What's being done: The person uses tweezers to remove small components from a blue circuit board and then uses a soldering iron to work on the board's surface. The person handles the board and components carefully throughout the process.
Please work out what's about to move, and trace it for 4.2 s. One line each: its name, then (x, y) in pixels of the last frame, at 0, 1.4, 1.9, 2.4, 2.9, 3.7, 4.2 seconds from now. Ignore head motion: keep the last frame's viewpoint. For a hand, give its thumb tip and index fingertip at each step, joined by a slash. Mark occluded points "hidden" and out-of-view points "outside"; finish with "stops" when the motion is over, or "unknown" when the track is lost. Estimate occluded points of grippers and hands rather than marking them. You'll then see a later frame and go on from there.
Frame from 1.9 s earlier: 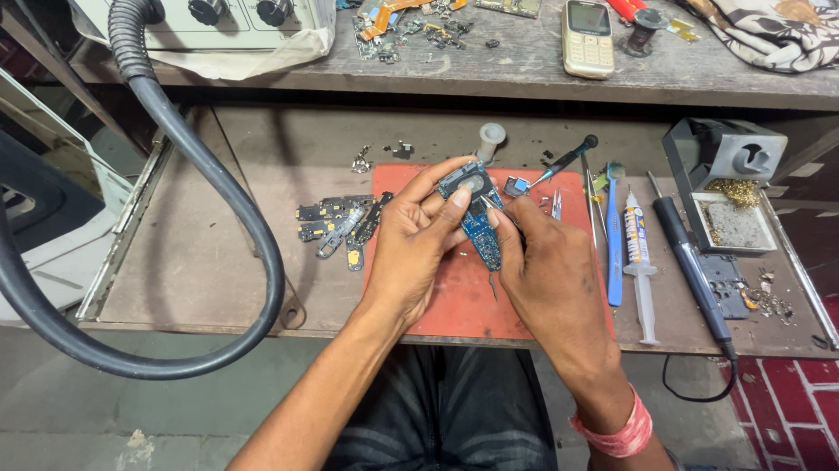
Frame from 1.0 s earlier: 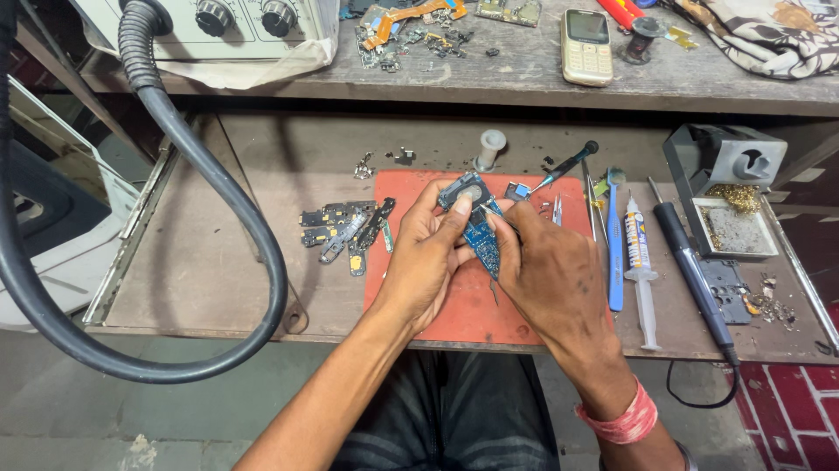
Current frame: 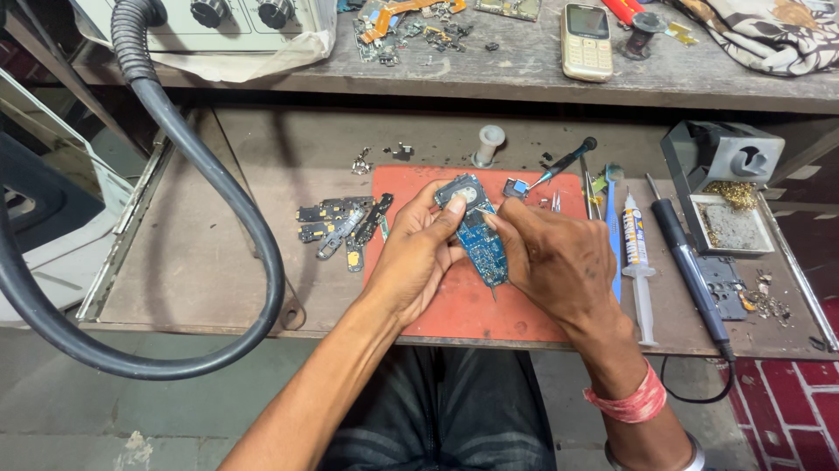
blue circuit board: (477, 230) (466, 223) (465, 221) (464, 222) (460, 229) (465, 258) (446, 259)
black and silver tweezers: (490, 217) (494, 232) (494, 236) (490, 234) (495, 240) (551, 247) (480, 194)
left hand: (458, 196)/(474, 190) (447, 194)/(461, 157) (443, 194)/(468, 169) (438, 195)/(470, 172) (428, 196)/(461, 177) (440, 218)/(459, 206) (424, 216)/(446, 206)
right hand: (492, 217)/(513, 228) (475, 232)/(491, 210) (471, 231)/(492, 226) (474, 224)/(492, 226) (470, 230)/(480, 231) (536, 193)/(546, 197) (445, 188)/(464, 184)

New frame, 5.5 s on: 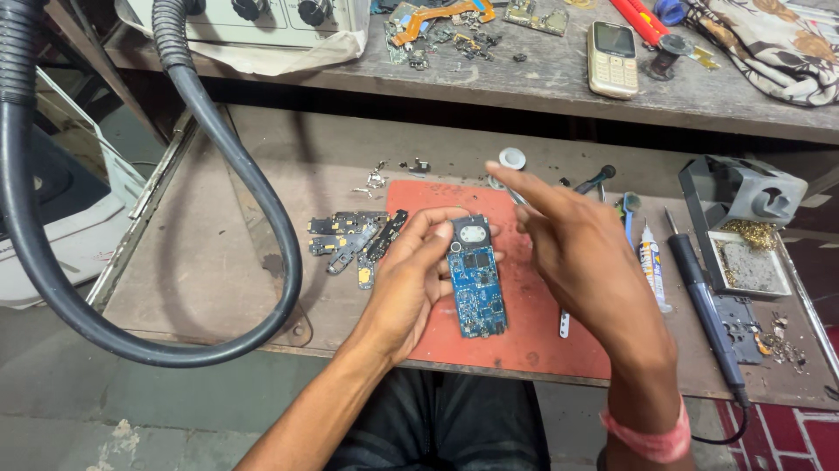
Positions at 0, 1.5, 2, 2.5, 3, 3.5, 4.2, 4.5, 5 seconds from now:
blue circuit board: (476, 276) (499, 256) stops
black and silver tweezers: (545, 255) (544, 313) (542, 306) (542, 304) (542, 305) (545, 297) (549, 273) (603, 277) (574, 284)
left hand: (442, 225)/(469, 215) (485, 221)/(501, 189) (481, 261)/(482, 199) (477, 262)/(476, 198) (476, 261)/(474, 198) (476, 262)/(473, 200) (475, 262)/(471, 198) (477, 263)/(473, 201) (481, 264)/(477, 202)
right hand: (528, 216)/(500, 166) (519, 268)/(506, 269) (518, 268)/(510, 269) (517, 269)/(507, 269) (524, 270)/(510, 268) (532, 267)/(520, 259) (539, 272)/(539, 232) (576, 282)/(586, 243) (555, 280)/(552, 250)

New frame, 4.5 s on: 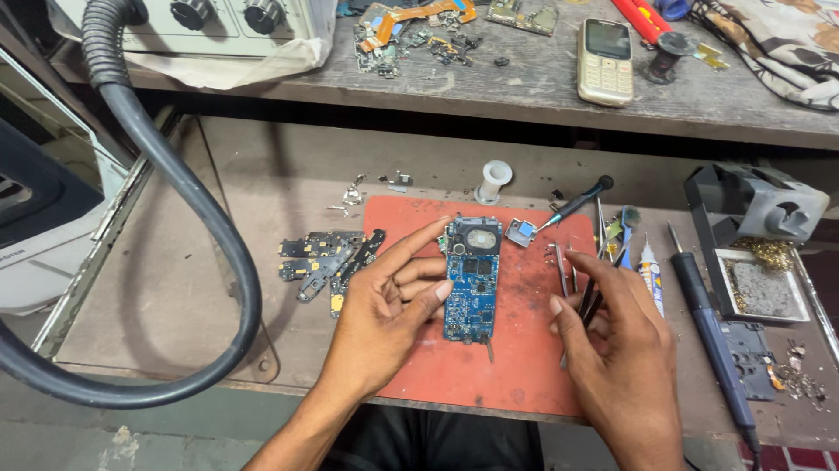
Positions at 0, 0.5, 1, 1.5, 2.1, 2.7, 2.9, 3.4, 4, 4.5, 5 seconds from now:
blue circuit board: (473, 280) (475, 280) (479, 276) (497, 274) (492, 262) (485, 260) (490, 266) (500, 270) (497, 274) (494, 275) (494, 266)
black and silver tweezers: (586, 304) (553, 310) (538, 301) stops
blue-handled soldering iron: (708, 328) (708, 328) (708, 328) (705, 311) (804, 300) (834, 301) (835, 297) (806, 309) (776, 298) (759, 310) (754, 329)
left hand: (449, 289)/(445, 220) (454, 290)/(449, 222) (457, 283)/(449, 214) (473, 281)/(464, 211) (469, 269)/(464, 210) (465, 270)/(459, 207) (469, 274)/(458, 205) (482, 281)/(481, 214) (476, 283)/(470, 220) (475, 283)/(463, 222) (474, 269)/(475, 202)
right hand: (559, 306)/(569, 262) (536, 304)/(532, 272) (619, 307)/(647, 274) (689, 316)/(723, 304) (781, 312)/(817, 292) (816, 292)/outside (831, 289)/(829, 285) (808, 300)/(753, 310) (827, 336)/(776, 302) (800, 334)/(763, 299) (778, 319)/(748, 320)

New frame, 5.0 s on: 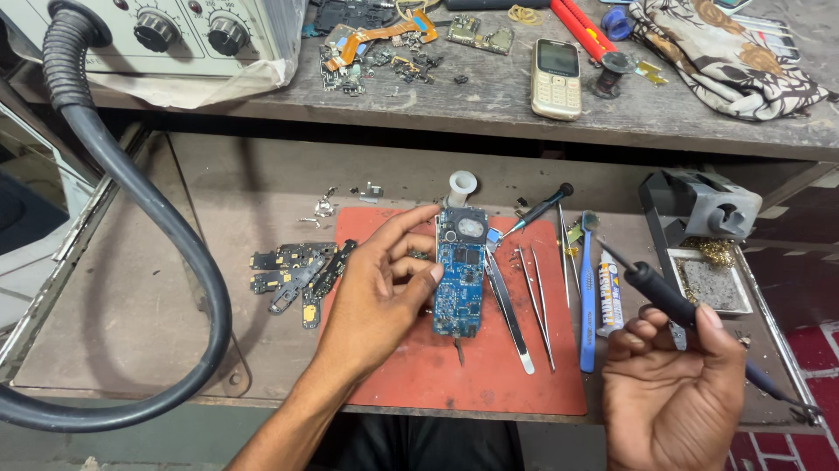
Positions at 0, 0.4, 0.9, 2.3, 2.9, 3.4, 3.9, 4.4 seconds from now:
blue circuit board: (460, 272) (452, 269) (438, 254) (423, 238) stops
blue-handled soldering iron: (695, 322) (674, 319) (622, 328) (569, 337) (565, 336) stops
left hand: (441, 275)/(440, 212) (433, 268)/(434, 222) (417, 255)/(424, 220) (413, 251)/(409, 200) stops
right hand: (714, 311)/(690, 313) (683, 312)/(659, 304) (610, 303)/(598, 293) (526, 322)/(541, 306) (519, 319)/(535, 303) stops

